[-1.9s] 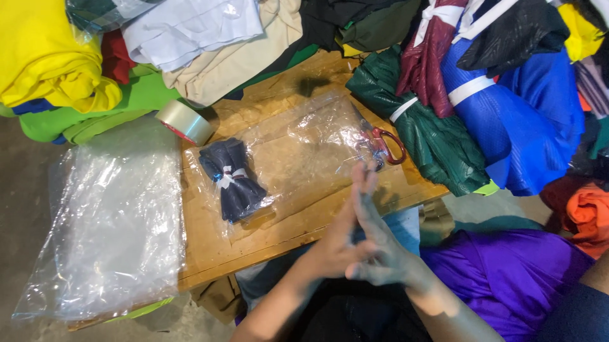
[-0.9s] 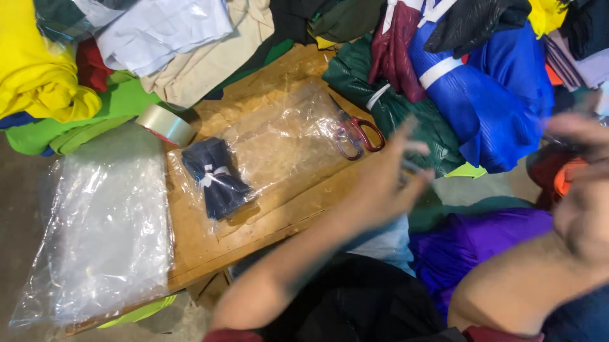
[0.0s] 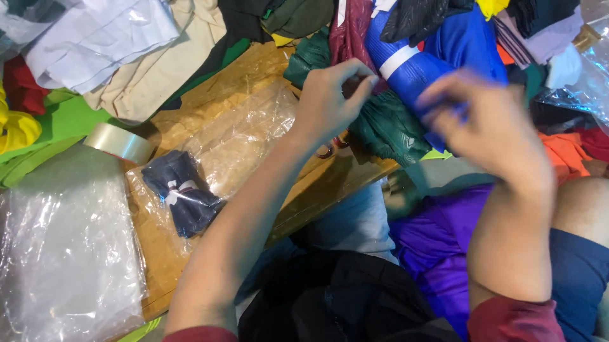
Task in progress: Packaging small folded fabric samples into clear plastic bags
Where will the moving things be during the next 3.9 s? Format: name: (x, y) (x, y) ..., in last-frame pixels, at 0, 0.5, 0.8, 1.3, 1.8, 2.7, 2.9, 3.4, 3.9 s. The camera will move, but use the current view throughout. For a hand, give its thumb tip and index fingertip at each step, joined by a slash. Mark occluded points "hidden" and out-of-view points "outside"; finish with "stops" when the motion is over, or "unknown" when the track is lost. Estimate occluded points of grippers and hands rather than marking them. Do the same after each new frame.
clear plastic bag with navy fabric bundle: (217, 169) (217, 169) (217, 169) (217, 169) (217, 169) (223, 172) (250, 171) (229, 161) (226, 188)
left hand: (375, 79)/(372, 85) (356, 37)/(331, 23) (356, 58)/(340, 43) (345, 143)/(328, 99) (300, 195)/(298, 174) (261, 216)/(260, 212) (191, 191)/(194, 188) (212, 221)/(210, 217) (212, 211)/(220, 207)
right hand: (443, 116)/(423, 102) (426, 91)/(418, 67) (384, 97)/(391, 58) (382, 93)/(393, 53) (383, 93)/(392, 55) (279, 181)/(276, 158) (270, 183)/(277, 151) (269, 163)/(264, 154) (252, 185)/(245, 180)

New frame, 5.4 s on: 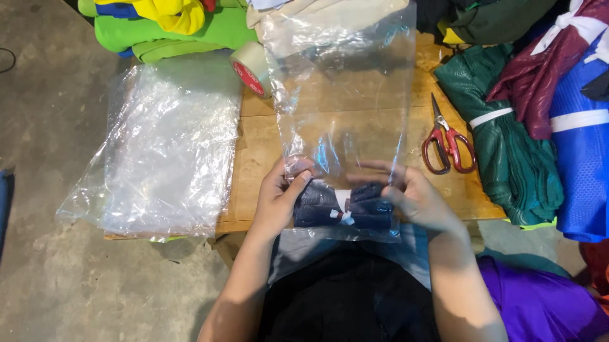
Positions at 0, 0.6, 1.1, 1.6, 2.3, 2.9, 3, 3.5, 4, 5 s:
clear plastic bag with navy fabric bundle: (346, 143) (361, 141) (352, 141) (359, 74) (367, 70) (378, 64) (378, 68) (380, 68) (385, 85) (388, 62)
left hand: (307, 172)/(311, 164) (336, 190)/(335, 163) (332, 188)/(330, 167) (346, 93)/(342, 78) (343, 104)/(351, 83) (359, 90)/(357, 37) (352, 82)/(351, 33) (357, 88)/(361, 67) (373, 108)/(379, 82) (367, 100)/(363, 82)
right hand: (372, 185)/(359, 166) (371, 184)/(361, 175) (366, 173)/(358, 167) (375, 90)/(369, 75) (377, 93)/(365, 80) (391, 90)/(380, 81) (389, 93)/(378, 87) (392, 92)/(382, 83) (398, 107)/(386, 105) (393, 84)/(389, 70)

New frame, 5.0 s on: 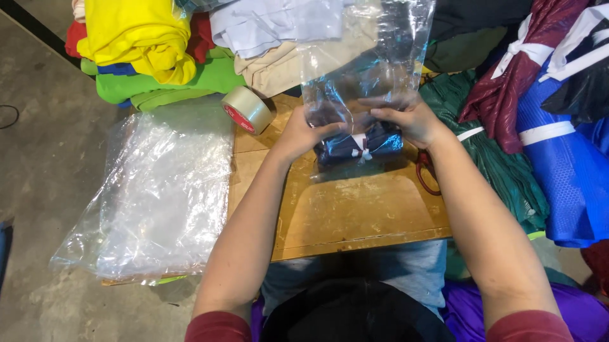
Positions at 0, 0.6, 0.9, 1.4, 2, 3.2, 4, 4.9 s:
clear plastic bag with navy fabric bundle: (362, 95) (357, 97) (354, 132) (359, 151) (357, 150) (357, 146) (356, 153) (360, 164)
left hand: (347, 129)/(343, 114) (335, 113)/(331, 84) (326, 143)/(344, 115) (326, 163)/(339, 148) (325, 114)/(309, 83) (394, 181)/(413, 172) (388, 166)/(404, 147) (366, 154)/(363, 127)
right hand: (370, 114)/(365, 101) (377, 113)/(365, 97) (379, 111)/(357, 100) (383, 113)/(377, 96) (374, 111)/(365, 99) (372, 96)/(379, 88) (377, 94)/(380, 97) (364, 118)/(357, 103)

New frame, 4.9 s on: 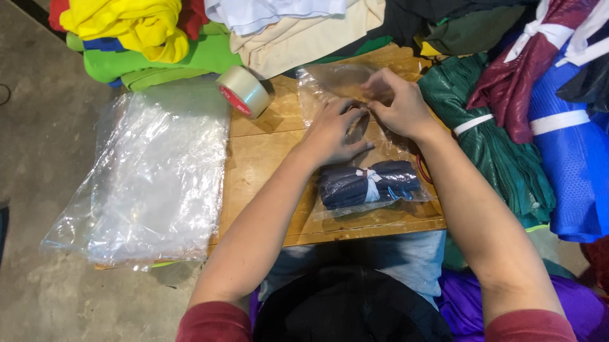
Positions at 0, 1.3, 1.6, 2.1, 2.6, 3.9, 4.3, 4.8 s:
clear plastic bag with navy fabric bundle: (362, 152) (355, 158) (354, 159) (351, 160) (353, 163) (351, 167) (354, 169) (359, 169)
left hand: (368, 142)/(366, 114) (311, 95)/(307, 79) (309, 98)/(308, 80) (306, 99)/(306, 76) (309, 101)/(309, 81) (323, 167)/(316, 148) (338, 168)/(335, 167) (340, 173)/(334, 166)
right hand: (368, 104)/(361, 87) (335, 147)/(324, 130) (330, 150)/(319, 131) (328, 153)/(317, 133) (330, 158)/(319, 135) (323, 151)/(308, 134) (320, 142)/(308, 132) (322, 150)/(306, 133)

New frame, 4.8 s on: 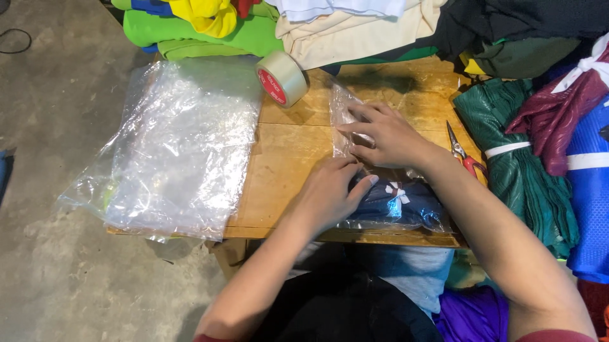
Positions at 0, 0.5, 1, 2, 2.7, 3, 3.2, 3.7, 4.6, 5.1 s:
clear plastic bag with navy fabric bundle: (388, 176) (387, 175) (385, 176) (387, 178) (385, 174) (385, 174) (385, 170) (388, 168) (377, 151) (379, 142)
left hand: (372, 177)/(363, 169) (336, 129)/(337, 120) (330, 89)/(325, 88) (337, 87)/(326, 83) (335, 73)/(330, 66) (333, 73)/(331, 64) (336, 67)/(332, 61) (351, 65)/(355, 73) (325, 57)/(330, 79) (309, 53)/(319, 73)
right hand: (351, 150)/(337, 131) (353, 152)/(341, 138) (354, 160)/(339, 142) (352, 160)/(343, 146) (358, 149)/(353, 137) (357, 152)/(353, 137) (376, 109)/(379, 91) (376, 112)/(388, 102) (419, 122)/(401, 115) (418, 115)/(401, 98)

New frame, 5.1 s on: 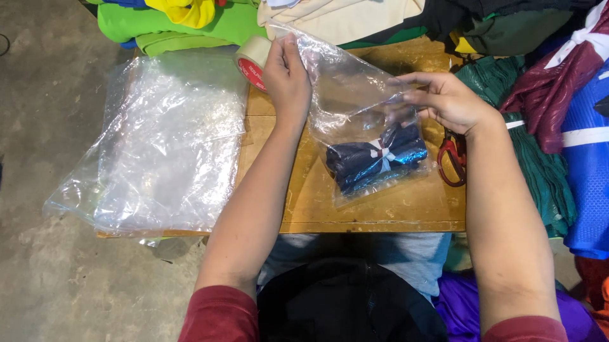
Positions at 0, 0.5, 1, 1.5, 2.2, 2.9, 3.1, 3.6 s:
clear plastic bag with navy fabric bundle: (366, 128) (364, 123) (368, 122) (375, 122) (391, 112) (362, 141) (363, 144) (371, 148)
left hand: (288, 39)/(300, 60) (283, 40)/(299, 56) (298, 38)/(313, 46) (329, 41)/(345, 47) (363, 73)/(368, 80) (338, 101)/(343, 98) (343, 101)/(353, 89) (386, 154)/(375, 89)
right hand: (405, 98)/(387, 82) (409, 112)/(394, 104) (394, 96)/(390, 89) (355, 31)/(347, 35) outside (423, 53)/(418, 58) (420, 58)/(416, 67) (423, 54)/(424, 62)

